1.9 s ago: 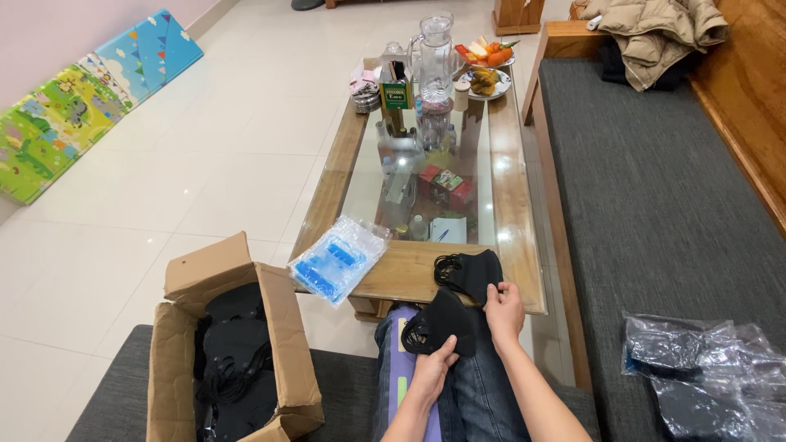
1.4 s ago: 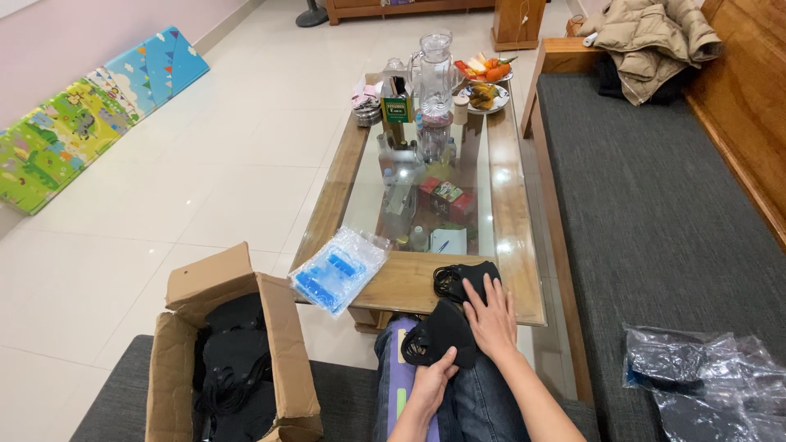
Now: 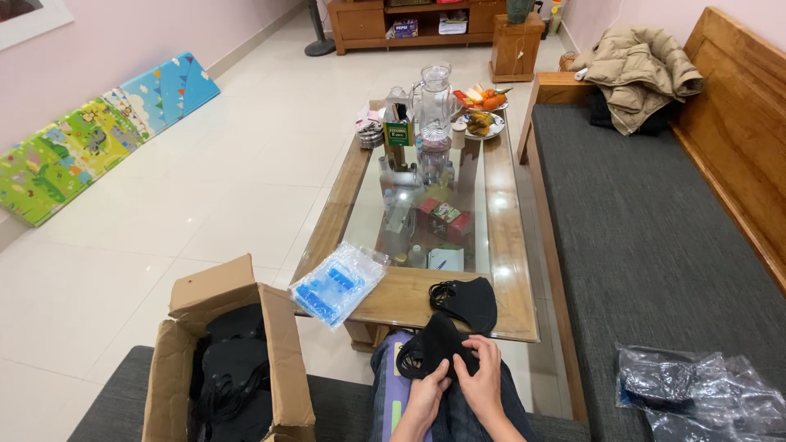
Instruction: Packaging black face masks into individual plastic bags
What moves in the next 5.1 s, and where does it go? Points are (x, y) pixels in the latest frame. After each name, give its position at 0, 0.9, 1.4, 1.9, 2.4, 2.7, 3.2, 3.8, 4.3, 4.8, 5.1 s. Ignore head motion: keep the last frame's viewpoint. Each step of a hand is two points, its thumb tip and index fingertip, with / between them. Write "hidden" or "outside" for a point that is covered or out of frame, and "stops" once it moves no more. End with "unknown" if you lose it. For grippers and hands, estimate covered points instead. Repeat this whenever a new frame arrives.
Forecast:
black face mask: hidden hidden hidden hidden (439, 333) (438, 334) (466, 293) (467, 297) stops
right hand: (456, 356)/(462, 346) (458, 355)/(460, 339) (446, 342)/(445, 318) (443, 330)/(440, 320) (449, 346)/(451, 335) (457, 355)/(455, 348) (473, 315)/(477, 311) (480, 309)/(498, 304) (450, 345)/(462, 321) (449, 348)/(458, 321) (444, 340)/(445, 316)

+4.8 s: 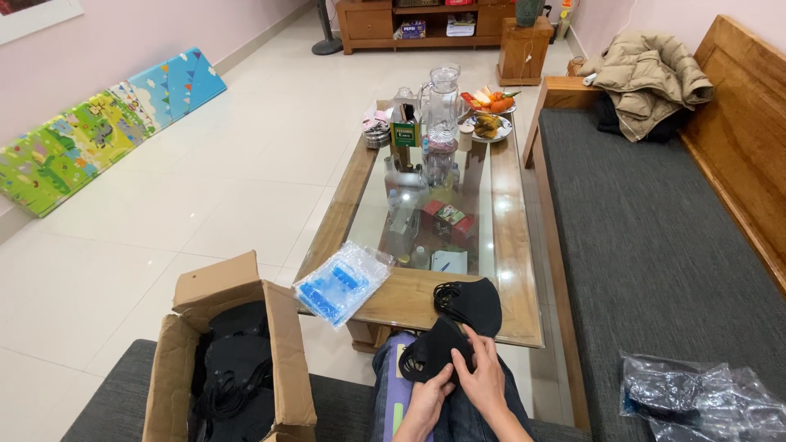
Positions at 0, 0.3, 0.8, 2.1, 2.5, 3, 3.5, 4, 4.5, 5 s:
black face mask: hidden hidden hidden hidden hidden hidden (449, 343) (447, 330) (472, 303) (472, 305)
right hand: (455, 352)/(464, 325) (450, 343)/(451, 319) (448, 335)/(444, 316) (460, 363)/(463, 341) (460, 366)/(463, 339) (461, 363)/(464, 342) (458, 367)/(461, 359) (465, 338)/(458, 334) (487, 315)/(493, 315) (486, 318)/(494, 309)

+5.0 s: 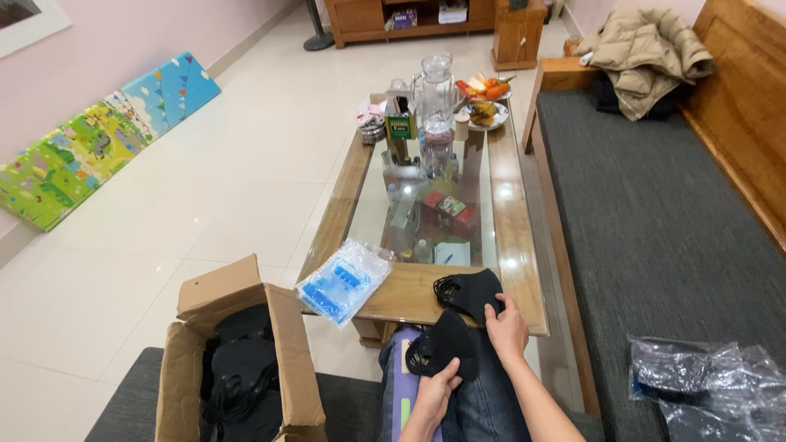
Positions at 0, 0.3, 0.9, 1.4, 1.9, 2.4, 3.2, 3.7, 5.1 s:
black face mask: hidden hidden hidden hidden hidden hidden (452, 335) (473, 294) (476, 299)
right hand: (488, 306)/(496, 296) (469, 329)/(473, 311) (461, 354)/(470, 323) (465, 353)/(465, 333) (455, 335)/(454, 312) (454, 328)/(454, 328) (468, 353)/(467, 344) (489, 305)/(491, 309) (465, 355)/(470, 328)

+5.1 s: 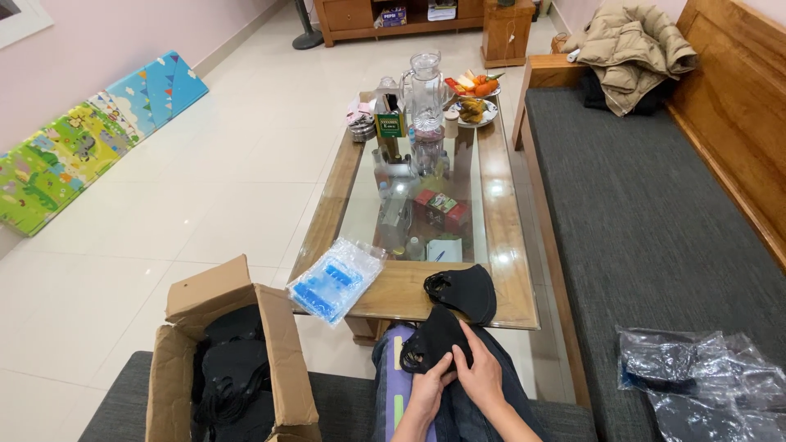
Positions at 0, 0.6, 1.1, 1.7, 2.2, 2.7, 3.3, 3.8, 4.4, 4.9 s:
black face mask: hidden (443, 326) (444, 323) (453, 289) (462, 289) stops
right hand: (455, 347)/(460, 320) (454, 352)/(451, 340) (461, 345)/(458, 338) (475, 300)/(479, 296) (480, 298)/(486, 297) (482, 300)/(490, 301) (456, 326)/(460, 315) (453, 347)/(458, 322) (454, 347)/(457, 322) (442, 332)/(442, 306)

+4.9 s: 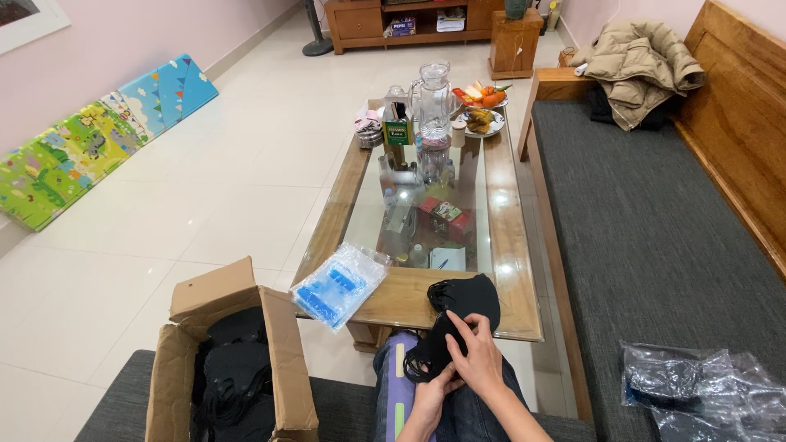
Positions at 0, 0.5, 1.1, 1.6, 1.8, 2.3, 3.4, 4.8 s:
right hand: (449, 338)/(450, 312) (448, 328)/(444, 315) (449, 326)/(441, 319) (448, 327)/(444, 323) (450, 326)/(444, 322) (460, 340)/(458, 326) (465, 351)/(462, 332) (480, 320)/(484, 319)

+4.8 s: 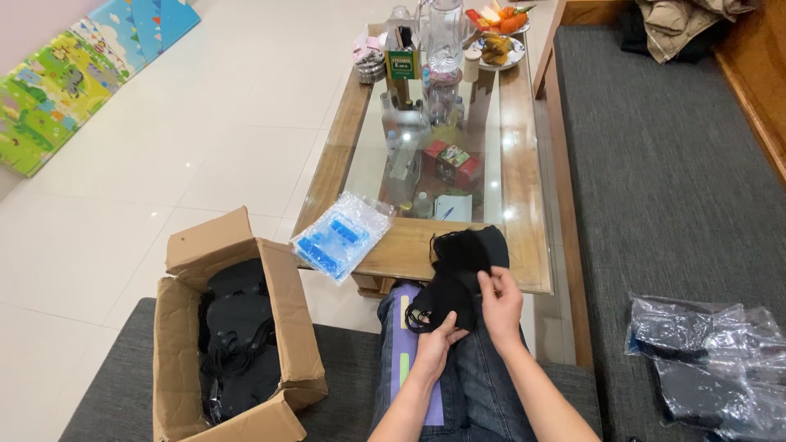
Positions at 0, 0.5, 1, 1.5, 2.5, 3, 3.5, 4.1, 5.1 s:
black face mask: (462, 253) (477, 249) (478, 249) (475, 251) (475, 251) (475, 251) hidden hidden hidden
black face mask: hidden hidden hidden hidden (452, 288) (456, 287) (475, 244) (475, 249) (474, 252)
right hand: (482, 274)/(486, 273) (495, 265)/(503, 263) (497, 264)/(506, 259) (466, 309)/(472, 284) (466, 312)/(466, 304) (475, 306)/(475, 300) (489, 258)/(493, 263) (492, 266)/(506, 259) (468, 299)/(475, 281)

